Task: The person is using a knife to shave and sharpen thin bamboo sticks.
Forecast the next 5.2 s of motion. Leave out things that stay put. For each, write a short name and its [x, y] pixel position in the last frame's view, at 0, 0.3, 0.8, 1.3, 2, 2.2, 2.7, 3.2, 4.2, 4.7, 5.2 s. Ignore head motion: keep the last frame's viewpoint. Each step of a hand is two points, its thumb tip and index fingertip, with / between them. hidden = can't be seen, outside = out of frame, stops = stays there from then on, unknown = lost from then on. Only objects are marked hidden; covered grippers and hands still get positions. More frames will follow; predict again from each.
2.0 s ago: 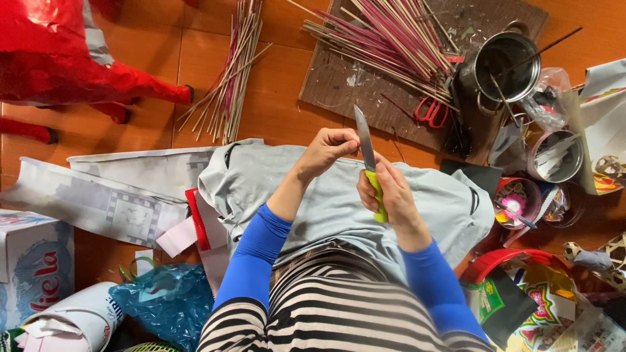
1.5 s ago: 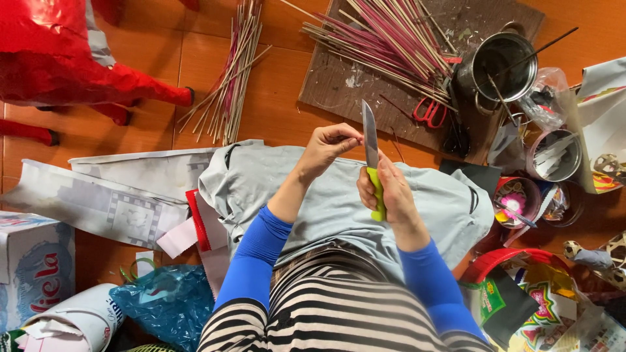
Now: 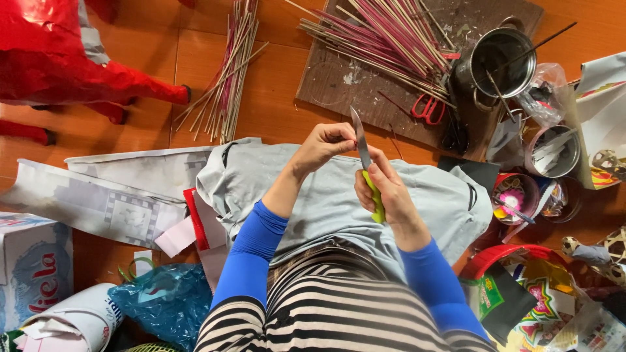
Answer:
knife with lime-green handle: [367, 166] [367, 165] [367, 164] [357, 156] [354, 149] [360, 151] [367, 158] [351, 129] [392, 131] [433, 83] [428, 96]
thin pink bamboo stick: [355, 143] [357, 143] [361, 148] [352, 139] [352, 130] [368, 129] [397, 130] [344, 144] [231, 40] hidden hidden
left hand: [354, 145]/[354, 147] [355, 144]/[352, 147] [357, 148]/[355, 149] [349, 143]/[353, 140] [342, 135]/[345, 139] [350, 135]/[352, 140] [355, 144]/[355, 147] [352, 145]/[355, 136] [228, 56]/[226, 50] [264, 94]/[256, 81] [292, 121]/[292, 116]
right hand: [372, 166]/[358, 148] [372, 164]/[360, 151] [373, 161]/[365, 151] [362, 152]/[350, 132] [359, 143]/[344, 135] [364, 147]/[347, 139] [374, 155]/[354, 144] [354, 153]/[365, 123] [386, 133]/[395, 117] [430, 87]/[435, 84] [422, 97]/[425, 98]

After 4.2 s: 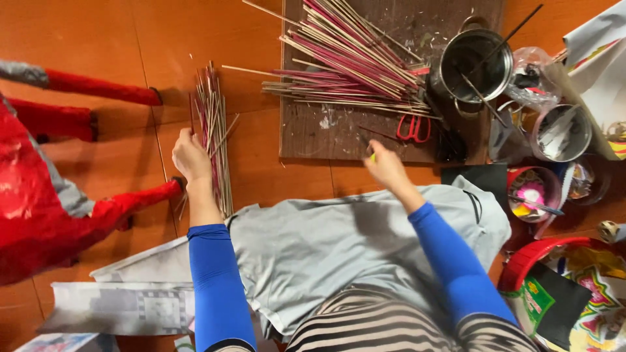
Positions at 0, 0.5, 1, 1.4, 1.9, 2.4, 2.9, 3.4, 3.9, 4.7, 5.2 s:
knife with lime-green handle: [372, 154] [399, 94] [397, 110] [367, 171] [357, 199] [333, 228] [337, 225] [337, 226] [336, 229] [335, 222] [339, 220]
thin pale bamboo stick: hidden hidden [359, 94] [316, 160] [304, 206] [308, 210] [315, 199] [318, 200] [323, 206] [330, 201] [343, 204]
left hand: [193, 135]/[189, 130] [236, 160]/[225, 150] [269, 179]/[268, 173] [236, 133]/[238, 127] [292, 191]/[286, 177] [307, 212]/[306, 206] [318, 203]/[322, 199] [319, 205]/[326, 206] [323, 210]/[329, 213] [328, 203]/[333, 199] [332, 212]/[337, 208]
right hand: [366, 158]/[371, 140] [397, 99]/[402, 95] [391, 113]/[394, 113] [358, 186]/[358, 184] [367, 196]/[348, 176] [340, 230]/[314, 207] [342, 225]/[321, 202] [340, 226]/[321, 206] [342, 231]/[328, 217] [338, 223]/[323, 204] [348, 218]/[328, 208]

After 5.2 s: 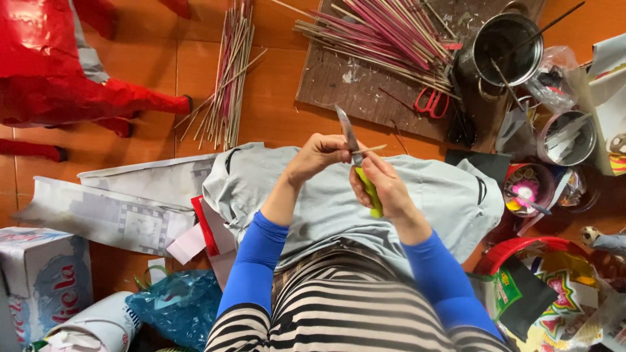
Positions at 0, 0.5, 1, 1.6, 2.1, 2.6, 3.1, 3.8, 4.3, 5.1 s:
knife with lime-green handle: [357, 161] [363, 161] [344, 150] [335, 141] [418, 98] [439, 89] [386, 146] [351, 163] stops
thin pale bamboo stick: [362, 151] [380, 144] [335, 149] [290, 137] [224, 77] hidden hidden hidden hidden hidden
thin pink bamboo stick with pale tip: hidden hidden hidden hidden hidden [407, 48] [311, 106] [339, 139] [340, 140] [342, 144]
left hand: [350, 157]/[355, 154] [344, 158]/[348, 159] [341, 148]/[330, 124] [303, 132]/[302, 132] [228, 90]/[224, 86] [268, 119]/[264, 110] [282, 83]/[285, 73] [336, 148]/[338, 137] stops
right hand: [367, 158]/[348, 149] [370, 160]/[351, 155] [351, 158]/[339, 138] [335, 151]/[334, 131] [417, 99]/[416, 98] [433, 91]/[437, 89] [371, 154]/[373, 149] [357, 157]/[341, 137] [352, 162]/[343, 137] [355, 156]/[345, 148]

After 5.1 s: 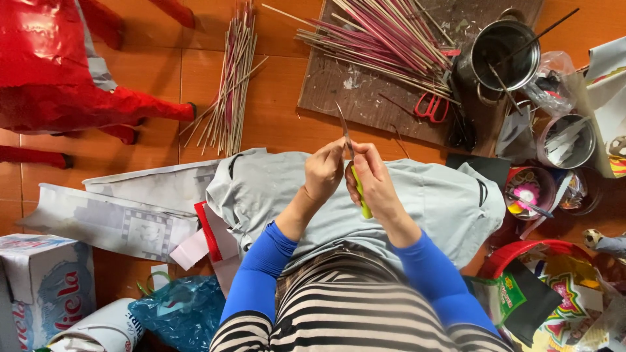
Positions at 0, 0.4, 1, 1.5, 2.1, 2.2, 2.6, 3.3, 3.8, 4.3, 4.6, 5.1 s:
knife with lime-green handle: [352, 161] [353, 157] [375, 188] [364, 189] [373, 183] [364, 185] [368, 179] [330, 145] [359, 169] [327, 164] [389, 114] [415, 79]
thin pink bamboo stick with pale tip: [344, 146] [346, 143] [326, 177] [333, 189] [347, 181] [350, 185] [379, 169] [329, 155] [288, 138] [283, 97] [243, 84] hidden
left hand: [338, 151]/[344, 137] [338, 150]/[347, 134] [349, 182]/[352, 179] [356, 186]/[357, 185] [347, 188]/[349, 185] [350, 187]/[349, 186] [350, 182]/[351, 180] [329, 158]/[333, 150] [283, 126]/[286, 127] [307, 138]/[312, 139] [245, 122]/[247, 118] [281, 129]/[275, 120]
right hand: [358, 157]/[348, 149] [359, 150]/[352, 150] [391, 187]/[359, 164] [377, 186]/[347, 173] [390, 180]/[359, 160] [385, 193]/[352, 169] [384, 174]/[354, 155] [337, 162]/[335, 144] [351, 175]/[343, 173] [316, 169]/[312, 161] [382, 112]/[382, 110] [420, 84]/[421, 80]

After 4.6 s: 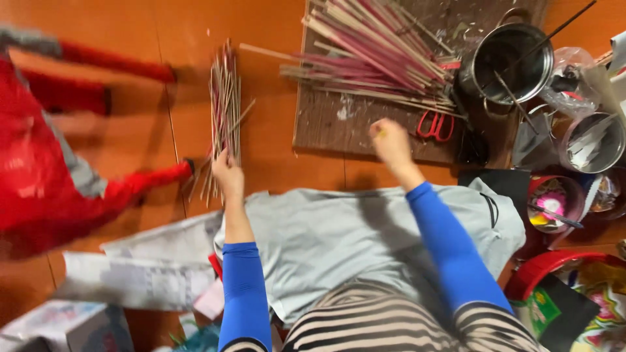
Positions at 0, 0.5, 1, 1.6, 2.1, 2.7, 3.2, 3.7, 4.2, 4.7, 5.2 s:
knife with lime-green handle: [380, 131] [405, 85] [373, 172] [340, 211] [336, 226] [338, 230] [338, 231] [338, 230] [337, 230] [347, 231] [341, 221]
thin pink bamboo stick with pale tip: hidden [379, 53] [290, 148] [322, 172] [327, 184] [325, 188] [327, 193] [326, 193] [327, 198] [340, 213] [338, 207]
left hand: [232, 157]/[234, 150] [270, 161]/[263, 152] [246, 130]/[241, 113] [318, 180]/[324, 170] [325, 195]/[331, 181] [324, 190]/[331, 187] [324, 194]/[331, 196] [322, 194]/[331, 193] [326, 200]/[332, 201] [338, 205]/[344, 206] [334, 203]/[343, 199]
right hand: [373, 130]/[373, 127] [411, 90]/[412, 86] [362, 173]/[362, 169] [348, 209]/[331, 187] [341, 223]/[321, 205] [341, 228]/[322, 206] [341, 229]/[325, 206] [342, 229]/[325, 207] [340, 232]/[323, 205] [353, 230]/[339, 217] [347, 215]/[343, 213]

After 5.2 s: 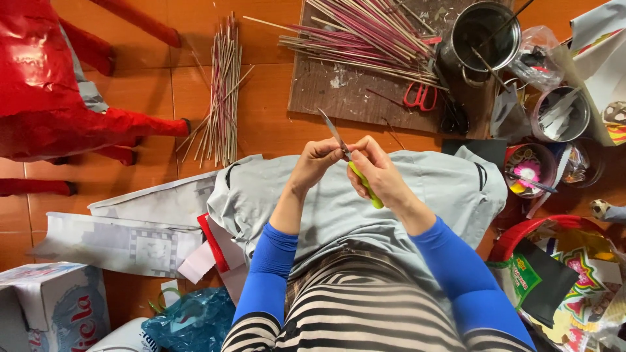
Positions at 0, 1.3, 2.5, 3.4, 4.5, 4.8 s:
knife with lime-green handle: [349, 159] [317, 148] [346, 153] [345, 163] [355, 164] [352, 166]
thin pink bamboo stick with pale tip: [345, 153] [313, 141] [294, 141] [288, 112] [333, 137] [334, 138]
left hand: [342, 153]/[349, 151] [319, 144]/[318, 140] [284, 127]/[286, 123] [259, 78]/[261, 72] [334, 142]/[332, 134] [328, 142]/[331, 136]
right hand: [355, 152]/[351, 153] [320, 144]/[313, 132] [332, 158]/[330, 160] [337, 168]/[333, 158] [364, 164]/[343, 143] [359, 171]/[345, 142]

